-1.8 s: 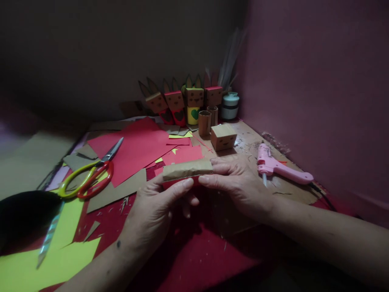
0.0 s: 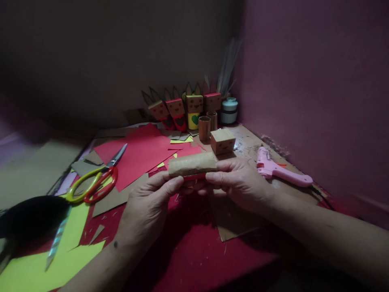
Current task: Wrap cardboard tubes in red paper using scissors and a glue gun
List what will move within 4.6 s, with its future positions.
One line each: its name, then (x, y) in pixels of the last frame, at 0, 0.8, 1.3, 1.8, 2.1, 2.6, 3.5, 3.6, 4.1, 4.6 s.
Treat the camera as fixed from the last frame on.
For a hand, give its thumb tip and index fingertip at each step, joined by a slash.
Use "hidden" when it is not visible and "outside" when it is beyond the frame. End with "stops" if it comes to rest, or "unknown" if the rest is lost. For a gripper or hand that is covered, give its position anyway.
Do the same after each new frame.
cardboard tube with red paper wrap: (193, 166) (192, 168) (193, 167) (189, 167) (190, 169) (184, 166) (181, 163) (181, 162) (181, 162) (188, 165)
left hand: (187, 175)/(193, 169) (188, 176)/(193, 169) (189, 178)/(192, 170) (186, 174)/(189, 166) (186, 173)/(191, 168) (178, 169)/(182, 165) (172, 164)/(178, 159) (171, 165)/(176, 161) (172, 164)/(176, 162) (181, 172)/(184, 168)
right hand: (203, 177)/(191, 172) (211, 159)/(198, 170) (202, 174)/(200, 170) (201, 186)/(194, 167) (197, 185)/(190, 175) (211, 176)/(208, 157) (211, 165)/(214, 169) (210, 167)/(214, 170) (209, 169)/(222, 168) (202, 179)/(190, 176)

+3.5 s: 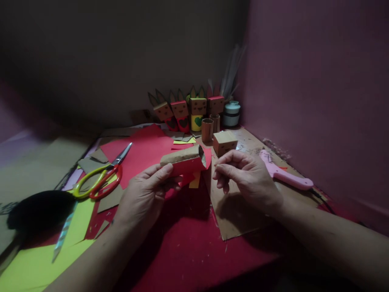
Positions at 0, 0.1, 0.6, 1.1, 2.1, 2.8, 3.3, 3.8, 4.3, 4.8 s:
cardboard tube with red paper wrap: (185, 162) (185, 161) (185, 161) (192, 165) (185, 164) (184, 171) (180, 173) (182, 173) (186, 178) (185, 179)
left hand: (177, 163)/(182, 159) (177, 164)/(181, 161) (177, 163)/(180, 162) (186, 171)/(189, 167) (181, 171)/(184, 173) (185, 174)/(185, 161) (181, 174)/(181, 163) (183, 176)/(183, 167) (189, 180)/(188, 169) (188, 177)/(185, 167)
right hand: (214, 165)/(218, 169) (213, 166)/(218, 169) (213, 169)/(225, 168) (206, 177)/(195, 174) (197, 164)/(190, 155) (192, 171)/(188, 166) (191, 178)/(184, 171) (193, 174)/(189, 176) (199, 168)/(208, 172) (197, 178)/(205, 181)

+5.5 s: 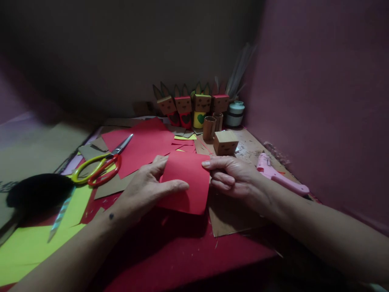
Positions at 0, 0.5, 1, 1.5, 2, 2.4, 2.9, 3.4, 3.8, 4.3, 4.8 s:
cardboard tube with red paper wrap: (186, 182) (185, 172) (181, 173) (182, 182) (184, 177) (183, 175) (183, 173) (182, 174) (183, 174) (188, 171) (190, 172)
left hand: (191, 180)/(189, 166) (187, 175)/(185, 167) (186, 173)/(185, 166) (183, 163)/(189, 167) (188, 171)/(187, 169) (187, 170)/(187, 166) (188, 173)/(188, 164) (186, 170)/(186, 161) (188, 171)/(187, 165) (181, 161)/(181, 165) (180, 170)/(184, 154)
right hand: (201, 165)/(217, 167) (199, 170)/(221, 170) (196, 171)/(205, 181) (199, 169)/(205, 178) (200, 167)/(209, 170) (195, 165)/(196, 172) (196, 172)/(203, 176) (201, 179)/(204, 181) (194, 174)/(194, 184) (199, 166)/(203, 176) (203, 164)/(215, 173)

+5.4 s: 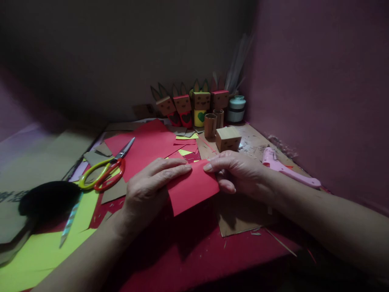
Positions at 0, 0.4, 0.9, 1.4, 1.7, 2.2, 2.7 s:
cardboard tube with red paper wrap: (192, 186) (186, 184) (177, 180) (178, 186) (178, 187) (181, 189) (188, 187)
left hand: (172, 173)/(194, 172) (169, 180)/(185, 168) (176, 173)/(175, 161) (176, 179)/(177, 169) (177, 182)/(178, 169) (177, 185)/(181, 170) (184, 179)/(185, 167)
right hand: (203, 171)/(217, 178) (210, 164)/(221, 176) (206, 161)/(201, 150) (213, 170)/(215, 167) (213, 170)/(213, 163) (210, 171)/(195, 155) (205, 173)/(187, 172)

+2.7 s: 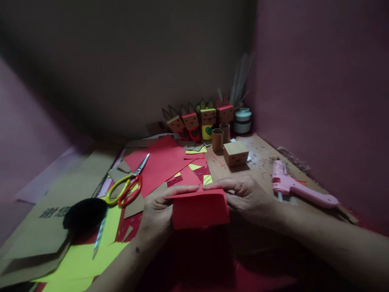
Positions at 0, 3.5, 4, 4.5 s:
cardboard tube with red paper wrap: (199, 208) (210, 205) (210, 211) (210, 216)
scissors with yellow and red handles: (132, 178) hidden hidden (167, 217)
right hand: (215, 193)/(198, 193) (214, 196)/(208, 200) (215, 199)/(212, 205) (218, 202)/(217, 209)

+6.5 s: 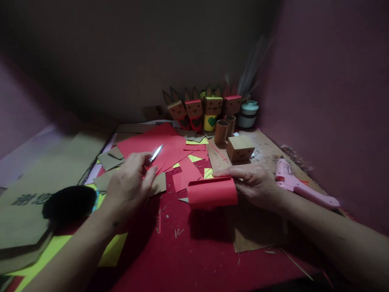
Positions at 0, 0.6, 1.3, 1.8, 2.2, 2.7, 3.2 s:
cardboard tube with red paper wrap: (212, 193) (214, 199) (213, 206) (212, 211) stops
scissors with yellow and red handles: (147, 165) (139, 168) stops
left hand: (155, 164)/(154, 158) (185, 191)/(199, 184) (185, 194)/(195, 195) (189, 195)/(195, 200) (190, 197)/(196, 202) (182, 195)/(195, 202) (186, 198)/(196, 206)
right hand: (224, 180)/(211, 179) (224, 185)/(211, 181) (226, 192)/(208, 180) (231, 191)/(222, 158) (230, 193)/(222, 158) (229, 189)/(212, 164) (227, 191)/(210, 159)

